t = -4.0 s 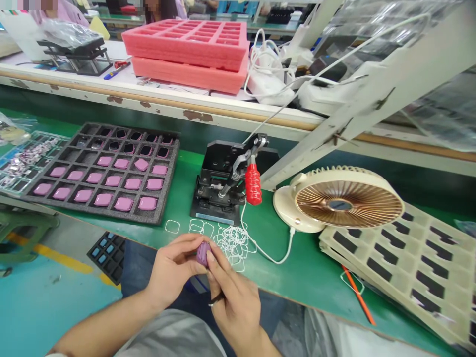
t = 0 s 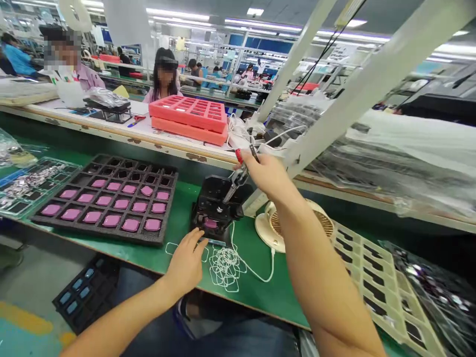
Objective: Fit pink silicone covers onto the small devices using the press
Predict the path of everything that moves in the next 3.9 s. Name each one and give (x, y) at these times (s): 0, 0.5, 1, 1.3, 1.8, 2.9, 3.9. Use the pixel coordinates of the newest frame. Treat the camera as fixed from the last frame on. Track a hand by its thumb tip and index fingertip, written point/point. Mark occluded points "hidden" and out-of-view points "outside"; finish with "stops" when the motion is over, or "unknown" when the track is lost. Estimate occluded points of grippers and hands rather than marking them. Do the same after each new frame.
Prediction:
small pink-cased device: (165, 181) (167, 180) (169, 179) (174, 202) (215, 273) (194, 256) (214, 289)
black tweezers: (254, 154) (239, 230) (293, 282) (312, 304) (251, 310) (238, 274) (387, 302)
red press lever handle: (240, 156) (239, 200) (242, 205) stops
left hand: (196, 254)/(210, 241) (164, 186)/(163, 182) (179, 178)/(173, 175) (178, 197)/(179, 191) (228, 272)/(224, 261) (204, 253)/(200, 245) (220, 284)/(215, 270)
right hand: (245, 148)/(244, 163) (231, 215)/(233, 204) (292, 265)/(271, 270) (291, 284)/(279, 275) (227, 291)/(227, 280) (228, 265)/(226, 259) (370, 295)/(388, 309)

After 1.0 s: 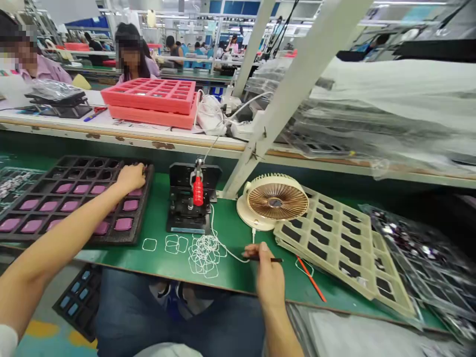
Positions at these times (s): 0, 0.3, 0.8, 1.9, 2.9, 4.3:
small pink-cased device: (142, 173) (138, 197) (182, 264) (168, 248) (191, 276) (178, 250)
black tweezers: (264, 259) (283, 277) (214, 296) (211, 259) (360, 260) (198, 265)
left hand: (151, 170)/(146, 168) (136, 191)/(142, 185) (190, 262)/(192, 250) (174, 244)/(174, 236) (194, 271)/(192, 257) (178, 254)/(173, 241)
right hand: (262, 242)/(246, 249) (263, 260)/(255, 253) (194, 279)/(188, 271) (203, 251)/(199, 246) (344, 256)/(360, 267) (184, 258)/(186, 255)

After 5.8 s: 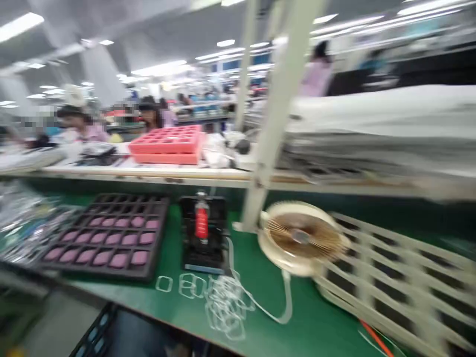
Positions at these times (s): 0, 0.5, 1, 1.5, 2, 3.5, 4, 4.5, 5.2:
small pink-cased device: hidden hidden hidden hidden hidden hidden hidden (194, 247) (217, 271)
small pink-cased device: hidden hidden (179, 347) (169, 311) (167, 308) (185, 293) (180, 279) (176, 269) (203, 247)
black tweezers: hidden hidden (218, 330) (199, 352) outside hidden hidden hidden (231, 297)
pink cover: hidden hidden (195, 330) (174, 311) (169, 307) (185, 293) hidden hidden hidden

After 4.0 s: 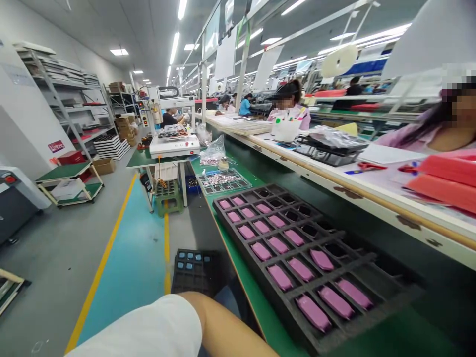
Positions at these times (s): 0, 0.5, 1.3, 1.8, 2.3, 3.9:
small pink-cased device: hidden outside hidden (363, 275) (374, 281) (374, 281)

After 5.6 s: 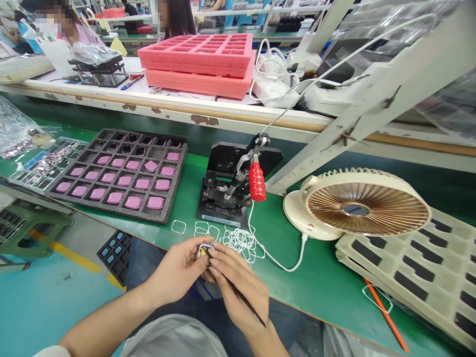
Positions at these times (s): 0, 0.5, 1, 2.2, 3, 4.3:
small pink-cased device: (205, 253) (207, 253) (201, 243) (213, 264) (224, 277) (217, 248)
black tweezers: (239, 295) (239, 303) (267, 296) outside outside (234, 284)
left hand: (218, 257)/(217, 241) (218, 257)/(218, 240) (205, 242)/(207, 231) (215, 258)/(214, 247) (225, 268)/(224, 258) (216, 252)/(213, 235)
right hand: (217, 270)/(210, 264) (218, 273)/(209, 266) (242, 265)/(241, 259) outside outside (222, 263)/(223, 261)

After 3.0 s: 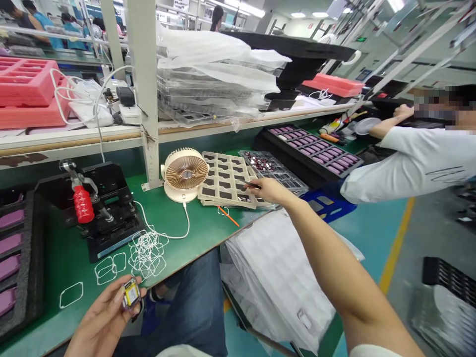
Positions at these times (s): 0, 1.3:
small pink-cased device: (132, 293) (106, 278)
black tweezers: (253, 185) (132, 293)
left hand: (126, 286)/(129, 275) (103, 283)/(99, 268)
right hand: (246, 188)/(249, 188) (119, 285)/(115, 283)

